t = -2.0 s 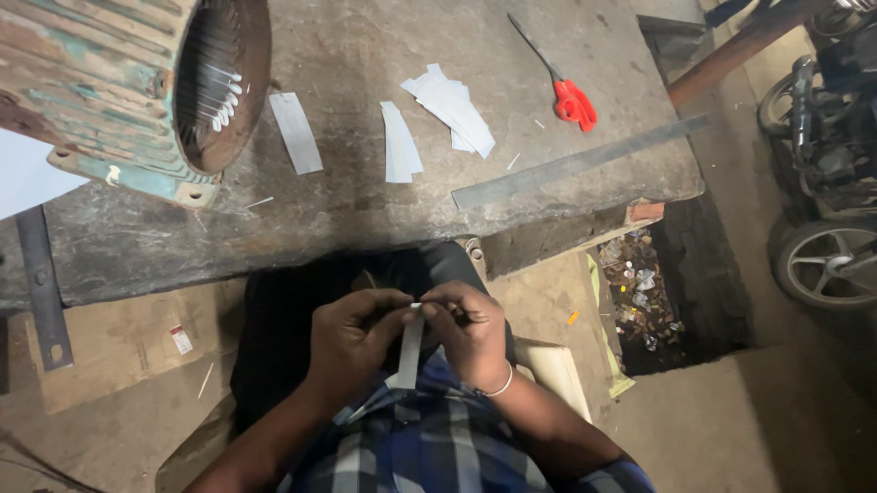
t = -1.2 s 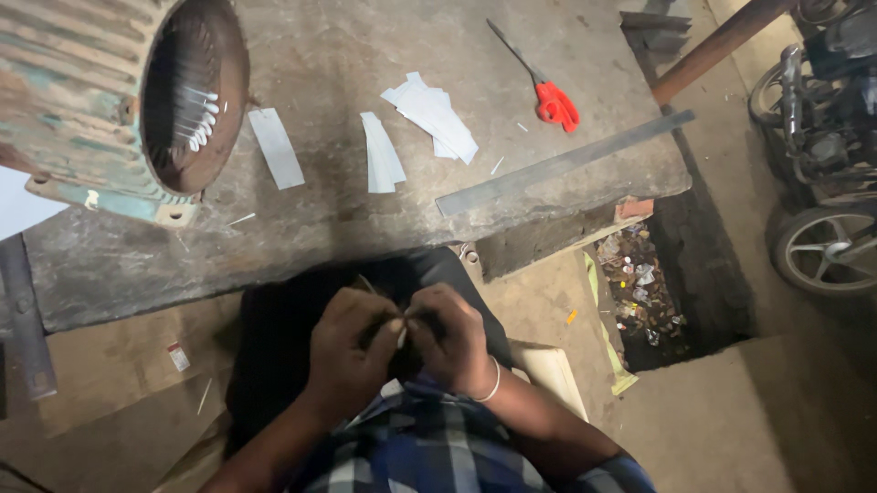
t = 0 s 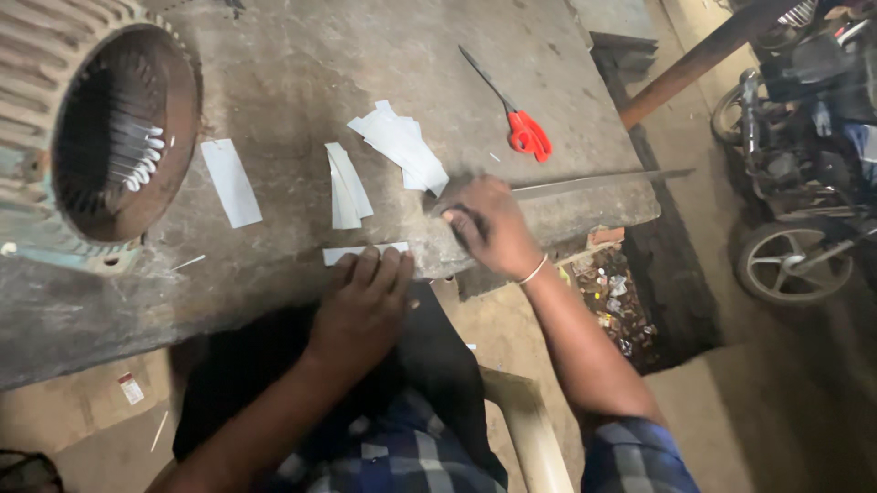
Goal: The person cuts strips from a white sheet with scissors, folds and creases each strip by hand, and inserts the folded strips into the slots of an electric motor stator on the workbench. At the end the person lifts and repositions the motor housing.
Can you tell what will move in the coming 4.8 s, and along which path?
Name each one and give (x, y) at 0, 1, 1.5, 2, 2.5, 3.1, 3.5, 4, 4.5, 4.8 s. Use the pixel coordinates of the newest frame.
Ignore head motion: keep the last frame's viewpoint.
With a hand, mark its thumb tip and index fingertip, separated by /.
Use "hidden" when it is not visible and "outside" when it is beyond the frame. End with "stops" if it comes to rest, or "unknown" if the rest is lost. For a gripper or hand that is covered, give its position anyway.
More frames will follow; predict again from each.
long steel ruler: (562, 186) (557, 203) (585, 204) (596, 216) (583, 221) (594, 211) (586, 208) (571, 193) stops
white insulation strip: (366, 253) (381, 256) (432, 274) (413, 259) (422, 262) (431, 267) (440, 279) (401, 395) (330, 353) (265, 367)
left hand: (413, 306)/(409, 254) (402, 291)/(404, 248) (441, 325)/(457, 292) (451, 302)/(445, 253) (441, 301)/(452, 252) (449, 306)/(457, 262) (444, 314)/(442, 290) (403, 376)/(395, 363) (327, 367)/(325, 345) (261, 382)/(258, 369)
right hand: (451, 221)/(452, 209) (432, 250)/(421, 230) (483, 229)/(480, 213) (481, 229)/(480, 213) (467, 259)/(457, 240) (469, 256)/(459, 238) (479, 273)/(463, 251) (421, 339)/(410, 343) (350, 362)/(339, 353) (277, 393)/(278, 350)

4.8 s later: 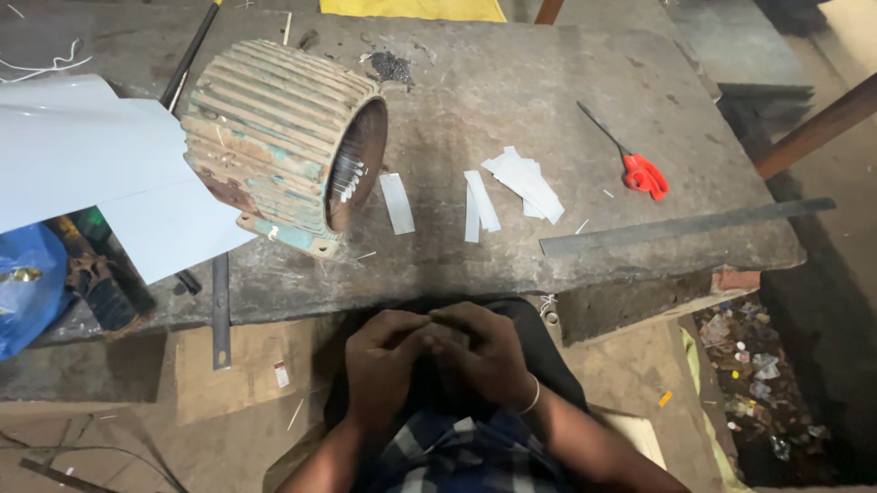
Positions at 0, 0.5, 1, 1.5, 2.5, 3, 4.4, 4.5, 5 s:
white insulation strip: (430, 323) (417, 318) (408, 321) (380, 287) (379, 161) (357, 151) (361, 157) stops
left hand: (427, 333)/(426, 323) (410, 324)/(410, 312) (402, 326)/(404, 327) (341, 296)/(344, 290) (358, 275)/(354, 263) stops
right hand: (436, 344)/(438, 314) (419, 331)/(424, 312) (418, 339)/(413, 322) (368, 304)/(363, 283) (363, 160)/(366, 155) (363, 169)/(364, 167) (372, 175)/(371, 169) (374, 174)/(364, 159) (367, 175)/(355, 154)

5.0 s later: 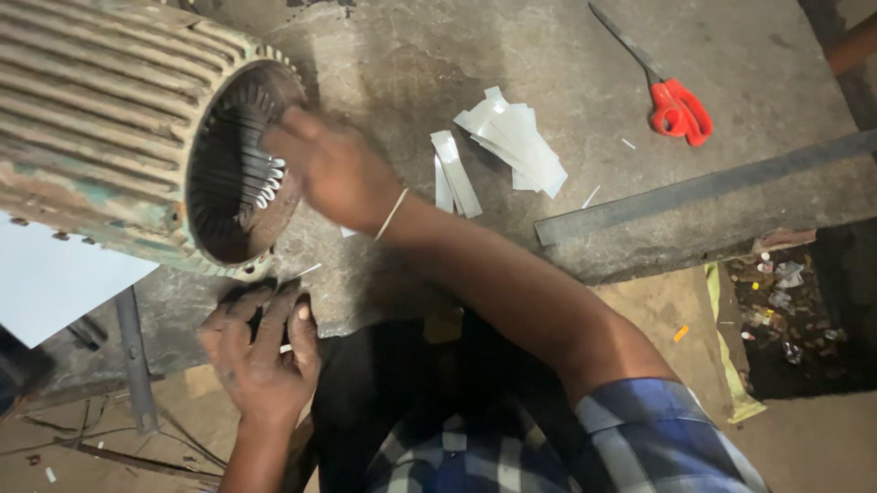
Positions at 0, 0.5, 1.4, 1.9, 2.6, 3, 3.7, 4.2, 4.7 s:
red-handled scissors: (663, 89) (663, 89) (666, 86) (685, 83) (546, 398) (540, 392) (648, 126) stops
white insulation strip: (443, 189) (443, 189) (468, 345) (456, 344) (526, 320) (524, 328) (453, 398) (464, 407) (461, 411)
left hand: (301, 306)/(292, 287) (299, 314)/(296, 296) (457, 382)/(470, 363) (442, 376)/(448, 362) (524, 352)/(521, 330) (522, 360)/(518, 334) (446, 393)/(443, 370) (438, 395)/(442, 381) (435, 415)/(434, 396)
right hand: (293, 165)/(267, 139) (473, 217)/(454, 192) (663, 114)/(678, 107) (692, 113)/(720, 104) (545, 449)/(543, 434) (533, 444)/(536, 432) (642, 151)/(648, 143) (460, 387)/(460, 377) (463, 390)/(458, 377)

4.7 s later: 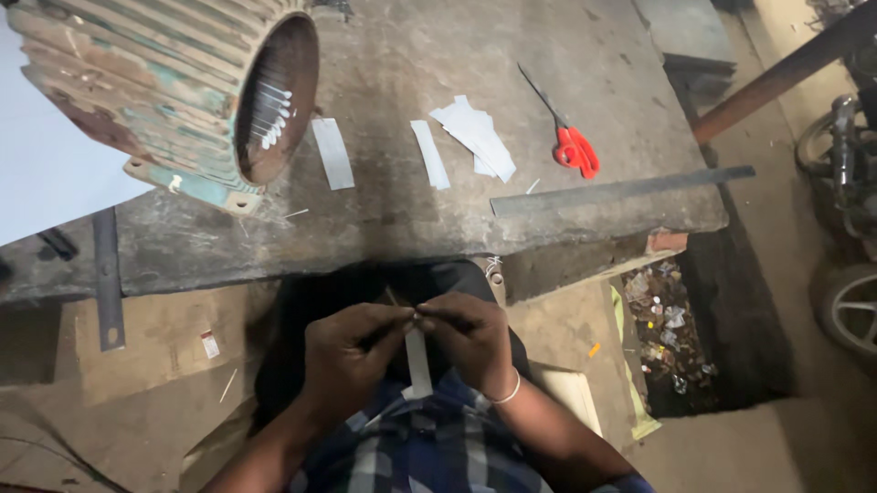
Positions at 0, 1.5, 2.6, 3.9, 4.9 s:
white insulation strip: (418, 356) (424, 341) (413, 380) (425, 355) (424, 386)
left hand: (406, 328)/(406, 311) (421, 349)/(419, 338) (397, 339)/(401, 322) (423, 322)/(420, 311) (402, 316)/(398, 306)
right hand: (426, 322)/(423, 309) (427, 338)/(425, 333) (418, 343)/(419, 329) (439, 318)/(442, 311) (431, 344)/(429, 345)

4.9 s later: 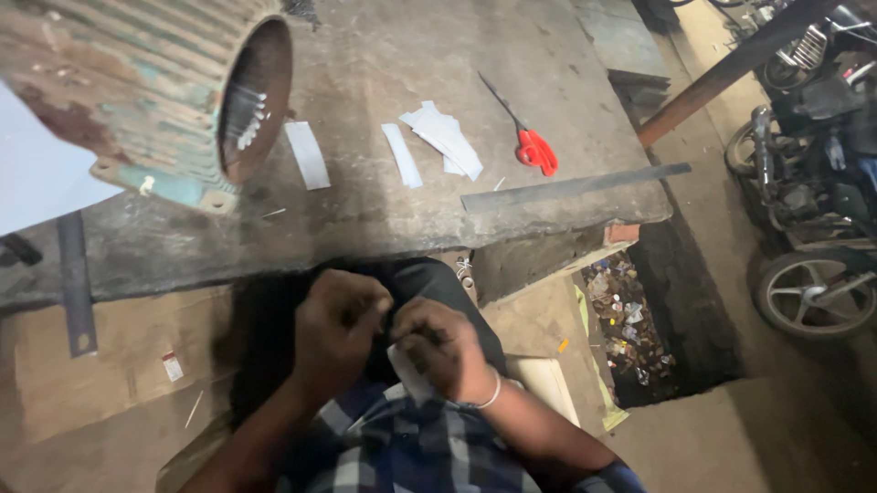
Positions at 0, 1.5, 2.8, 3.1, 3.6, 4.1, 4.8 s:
long steel ruler: (577, 186) (591, 181) (595, 182) (603, 184) (612, 186) (607, 186) (599, 182)
white insulation strip: (407, 368) (419, 224) (459, 213) (467, 211) (461, 201) (465, 212) (463, 211)
left hand: (384, 301)/(380, 292) (459, 257)/(453, 238) (472, 235)/(472, 202) (482, 259)/(487, 229) (488, 239)/(483, 201) (482, 245)/(491, 210) (483, 238)/(484, 205)
right hand: (412, 328)/(410, 329) (491, 213)/(489, 189) (497, 214)/(492, 201) (509, 205)/(508, 194) (511, 197)/(512, 184) (503, 206)/(500, 195) (497, 210)/(492, 197)

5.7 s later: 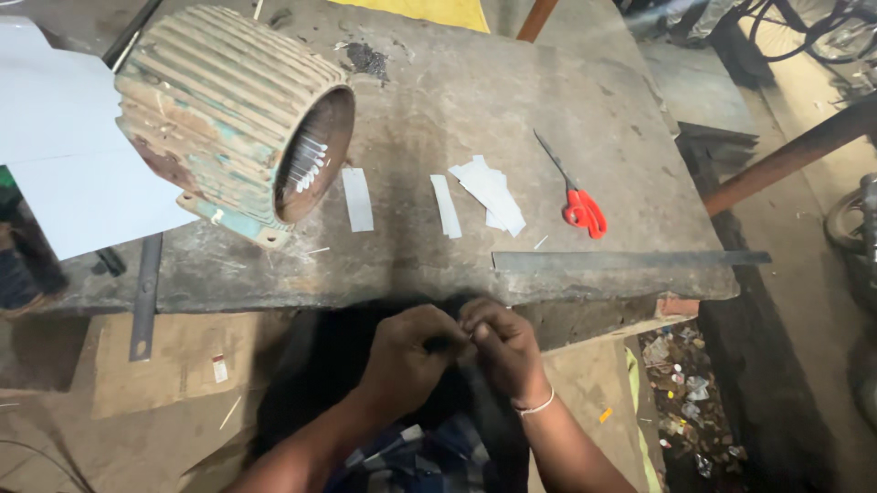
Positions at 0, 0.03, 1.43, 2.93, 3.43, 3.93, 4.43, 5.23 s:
white insulation strip: (467, 337) (467, 341) (346, 314) (318, 141) (326, 142) (322, 139) (322, 139) (310, 138)
left hand: (466, 348)/(458, 337) (468, 357)/(458, 343) (317, 319)/(313, 307) (301, 282)/(298, 267) stops
right hand: (475, 330)/(469, 330) (472, 333)/(466, 335) (338, 326)/(331, 305) (334, 160)/(321, 149) (336, 161)/(334, 151) (337, 165)/(334, 160) (334, 163)/(326, 150) (324, 146)/(318, 134)

